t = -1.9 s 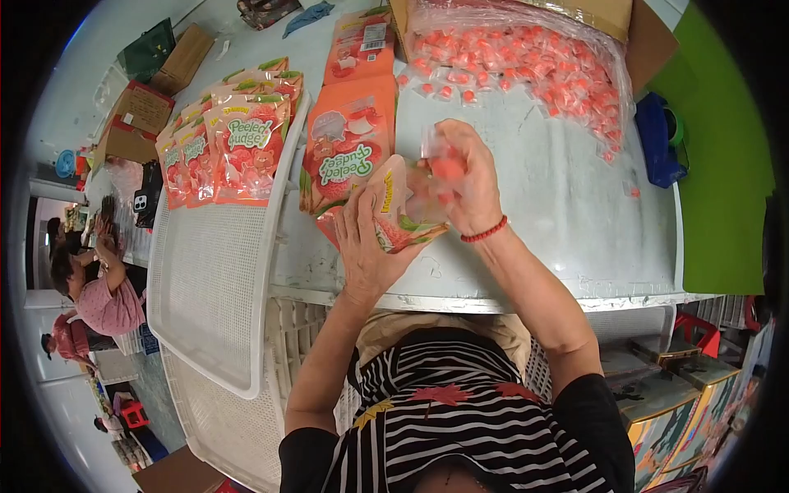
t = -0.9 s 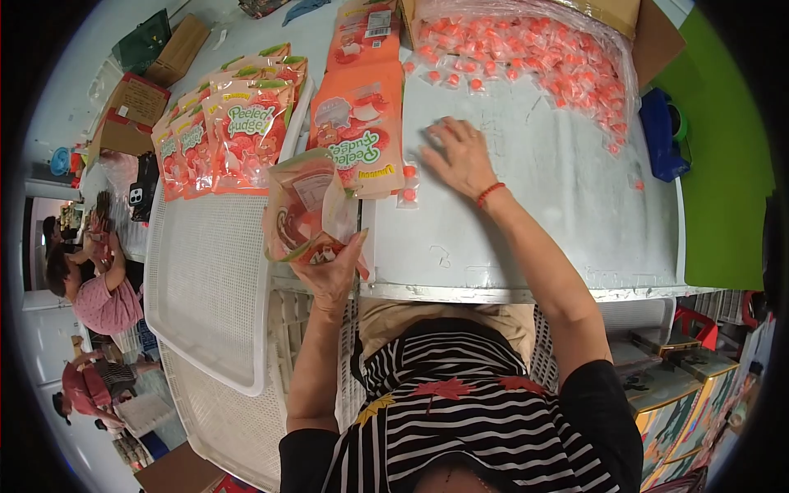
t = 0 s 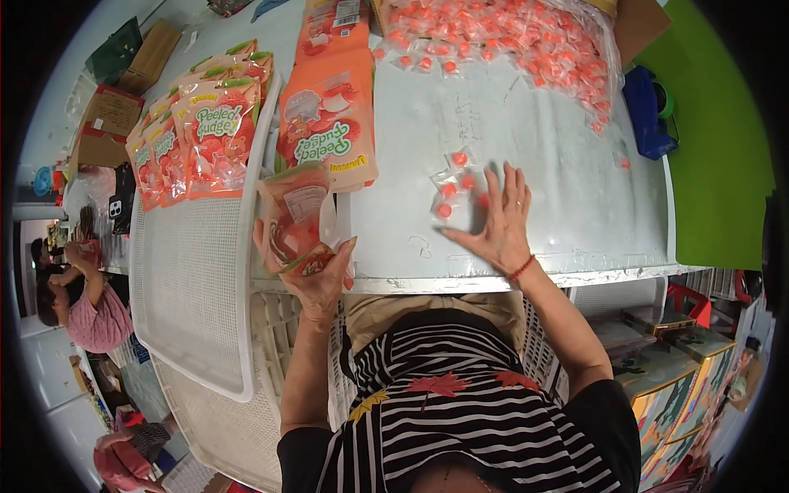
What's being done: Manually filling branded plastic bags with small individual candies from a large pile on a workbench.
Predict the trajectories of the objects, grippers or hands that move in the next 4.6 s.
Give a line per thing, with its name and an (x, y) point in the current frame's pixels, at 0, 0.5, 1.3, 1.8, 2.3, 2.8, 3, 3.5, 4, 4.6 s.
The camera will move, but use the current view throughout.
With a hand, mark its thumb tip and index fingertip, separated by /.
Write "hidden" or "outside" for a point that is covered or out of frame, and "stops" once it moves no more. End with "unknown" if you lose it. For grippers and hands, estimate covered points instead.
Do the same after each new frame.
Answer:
orange Peeled Fudge pouch: (300, 224) (342, 204) (358, 185) (333, 172) (275, 214) (340, 214) (332, 225) (357, 251) (370, 268) (374, 307)
handful of wrapped red candies: (457, 187) (431, 172) (380, 163) hidden hidden hidden hidden hidden hidden hidden
left hand: (336, 246)/(301, 236) (382, 226)/(303, 186) (425, 206)/(342, 156) (363, 181)/(283, 140) (184, 193)/(210, 170) (277, 208)/(295, 198) (292, 220)/(299, 208) (334, 214)/(346, 203) (350, 206)/(362, 204) (384, 225)/(382, 221)
right hand: (451, 229)/(492, 169) (416, 176)/(422, 159) (369, 167)/(377, 153) (366, 155)/(355, 126) (325, 165)/(326, 135) (422, 145)/(420, 128) (435, 119)/(430, 97) (402, 209)/(417, 194) (401, 227)/(414, 192) (402, 235)/(417, 222)

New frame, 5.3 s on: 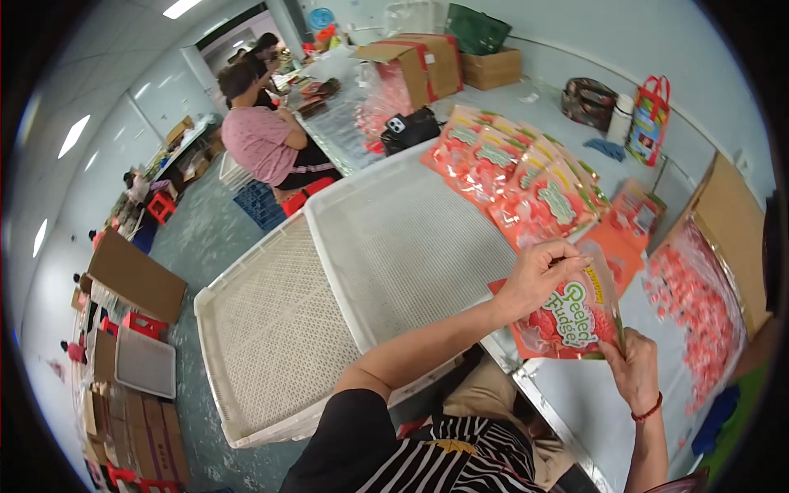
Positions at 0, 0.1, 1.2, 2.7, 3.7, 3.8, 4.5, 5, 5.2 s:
orange Peeled Fudge pouch: (567, 312) (559, 301) (438, 139) (454, 157) stops
orange Peeled Fudge pouch: (616, 256) (616, 256) (616, 256) (616, 256) (616, 256) (616, 256) (607, 278) stops
left hand: (581, 262)/(579, 267) (568, 245)/(569, 249) (441, 158)/(421, 149) (574, 279)/(586, 254) (552, 315)/(564, 311) (555, 311)/(567, 308) (586, 303)/(581, 295) (590, 306)/(585, 296) (592, 303)/(602, 295)
right hand: (600, 347)/(615, 349) (597, 330)/(610, 335) (493, 299)/(494, 278) (542, 368)/(548, 353) (555, 394)/(562, 383) (555, 394)/(562, 382) (566, 386)/(572, 375) (595, 329)/(598, 319) (592, 328)/(595, 326)

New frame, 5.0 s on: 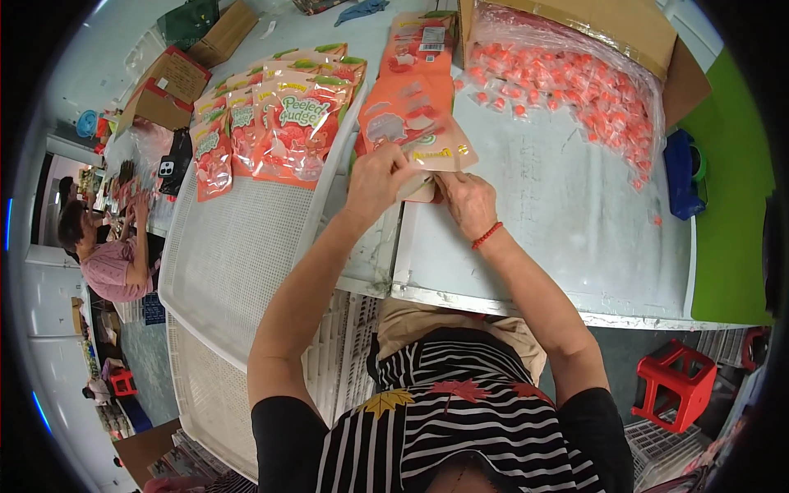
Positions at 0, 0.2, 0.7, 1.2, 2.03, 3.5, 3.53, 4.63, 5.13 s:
orange Peeled Fudge pouch: (419, 185) (423, 181) (487, 180) (492, 252) (482, 237) (428, 250) (439, 251) (368, 246) (355, 247)
left hand: (415, 172)/(401, 169) (413, 169)/(416, 154) (504, 234)/(520, 206) (496, 325)/(540, 229) (479, 264)/(478, 193) (437, 276)/(404, 209) (442, 278)/(410, 211) (393, 272)/(335, 219) (381, 270)/(320, 223)
right hand: (447, 186)/(440, 175) (440, 189)/(443, 184) (524, 194)/(497, 180) (529, 247)/(503, 237) (564, 116)/(575, 103) (536, 130)/(535, 104) (523, 124)/(525, 98) (566, 184)/(561, 168) (570, 226)/(571, 209)

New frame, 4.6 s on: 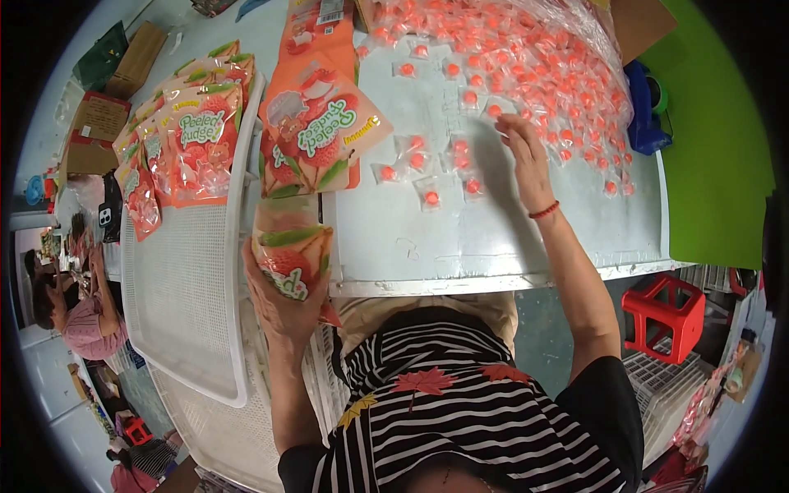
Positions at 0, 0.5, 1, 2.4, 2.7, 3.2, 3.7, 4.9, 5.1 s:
orange Peeled Fudge pouch: (292, 253) (281, 256) (275, 253) (280, 237) (274, 233) (274, 231) (283, 232) stops
left hand: (324, 274)/(247, 237) (313, 274)/(237, 243) (308, 267)/(231, 239) (317, 255)/(237, 228) (313, 252)/(236, 223) (311, 250)/(235, 223) (323, 251)/(241, 222) unknown
right hand: (503, 137)/(495, 120) (517, 182)/(515, 163) (468, 159)/(476, 130) (530, 165)/(542, 145) (548, 160)/(539, 147) (525, 153)/(522, 131) (453, 184)/(460, 161) (492, 142)/(498, 121) (530, 138)/(524, 122)

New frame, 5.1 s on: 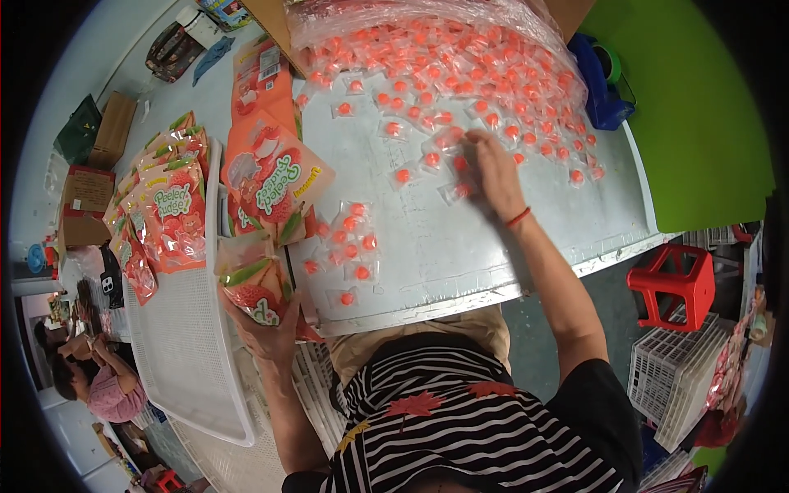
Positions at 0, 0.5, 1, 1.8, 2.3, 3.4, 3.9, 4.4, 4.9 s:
orange Peeled Fudge pouch: (256, 283) hidden hidden (254, 286) (256, 284) (306, 270) (295, 273) (306, 266) (320, 259)
handful of wrapped red candies: (438, 166) (440, 180) (440, 180) (440, 180) (440, 180) (395, 194) (411, 197) (385, 198) (390, 173)
right hand: (476, 147)/(469, 132) (485, 129)/(466, 119) (528, 140)/(510, 132) (469, 160)/(462, 143) (518, 166)/(516, 150) (385, 212)/(385, 186) (387, 119)/(387, 110) (385, 226)/(375, 193) (386, 142)/(377, 145)

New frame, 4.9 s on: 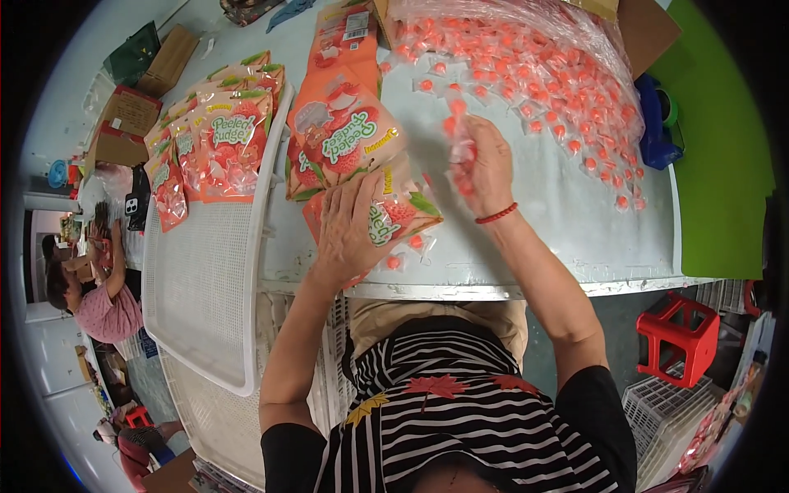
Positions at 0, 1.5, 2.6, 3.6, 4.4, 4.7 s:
orange Peeled Fudge pouch: (380, 216) (279, 208) (389, 216) (266, 238) (382, 210) (377, 218)
handful of wrapped red candies: (404, 251) (393, 204) (414, 175) hidden hidden hidden
left hand: (401, 232)/(376, 171) (326, 220)/(251, 202) (405, 239)/(369, 180) (314, 249)/(237, 238) (422, 232)/(348, 173) (428, 236)/(346, 176)
right hand: (470, 122)/(459, 123) (377, 245)/(378, 203) (415, 168)/(416, 167) (374, 229)/(382, 197) (375, 172)/(388, 169) (348, 181)/(353, 172)

